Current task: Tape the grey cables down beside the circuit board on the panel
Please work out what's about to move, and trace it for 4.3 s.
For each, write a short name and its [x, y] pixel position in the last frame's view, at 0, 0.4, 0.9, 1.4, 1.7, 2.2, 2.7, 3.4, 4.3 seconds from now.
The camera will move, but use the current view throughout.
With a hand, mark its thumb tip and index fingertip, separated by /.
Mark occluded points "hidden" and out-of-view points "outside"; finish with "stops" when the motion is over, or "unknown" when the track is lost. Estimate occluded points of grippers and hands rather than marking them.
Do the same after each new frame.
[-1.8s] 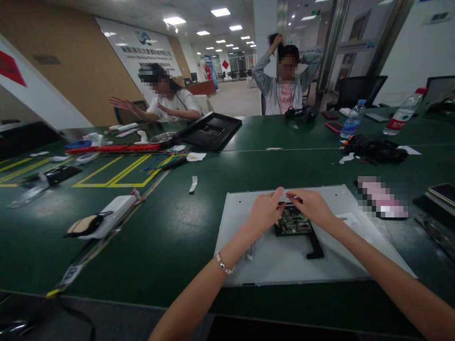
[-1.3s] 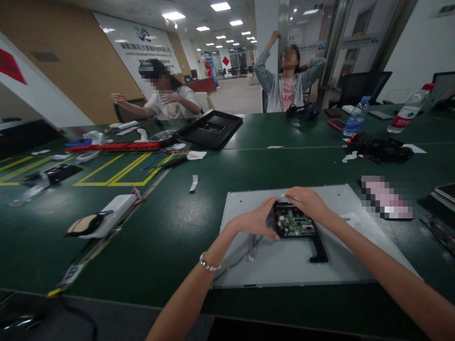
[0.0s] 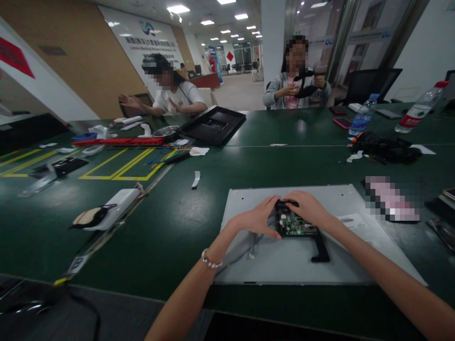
white tape strip: [196, 180] [196, 180] [198, 178] [198, 178] [197, 178] [205, 182] [263, 221] [262, 232] [259, 228]
left hand: [278, 238]/[281, 193] [217, 184]/[211, 175] [196, 186]/[194, 183] [189, 183]/[182, 181] [191, 184]/[186, 181] [197, 182]/[198, 180] [255, 211]/[259, 213] [251, 229]/[257, 224] [262, 243]/[265, 227]
right hand: [288, 204]/[282, 203] [290, 200]/[284, 199] [290, 199]/[284, 199] [294, 195]/[287, 195] [294, 195]/[287, 197] [294, 196]/[285, 193] [281, 232]/[266, 229] [272, 243]/[270, 243] [275, 271]/[267, 251]

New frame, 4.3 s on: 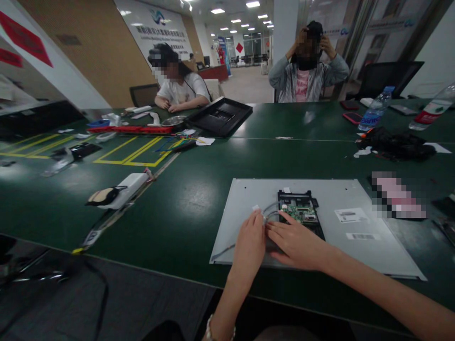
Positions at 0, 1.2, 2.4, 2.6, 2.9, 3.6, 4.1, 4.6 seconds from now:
white tape strip: [258, 212] [184, 199] stops
grey metal panel with circuit board: [304, 224] [302, 220] [261, 214] [249, 213] [237, 211] [221, 206] [213, 203] [209, 200]
left hand: [260, 228]/[264, 214] [255, 226]/[247, 203] [317, 269]/[320, 243] [300, 261]/[303, 237] [283, 257]/[285, 237] [257, 253]/[260, 234] [244, 246]/[247, 227] [240, 235]/[240, 221]
right hand: [271, 254]/[265, 235] [381, 240]/[378, 219] [334, 260]/[332, 240] [318, 264]/[312, 243] [299, 265]/[289, 245] [274, 265]/[260, 242] [254, 262]/[246, 237] [245, 260]/[244, 231]

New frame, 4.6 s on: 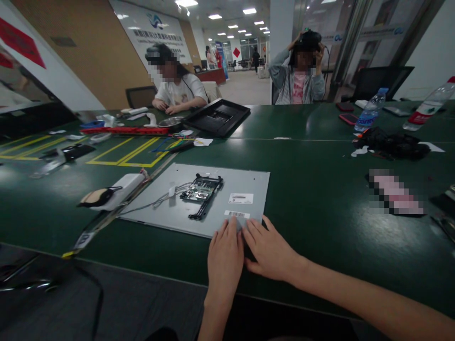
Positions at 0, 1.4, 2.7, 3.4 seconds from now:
left hand: [237, 235]/[238, 220] [203, 176]/[195, 176] [169, 179]/[160, 183] unknown
right hand: [243, 260]/[242, 230] [243, 245]/[236, 228] [241, 245]/[233, 227] [239, 244]/[232, 226]

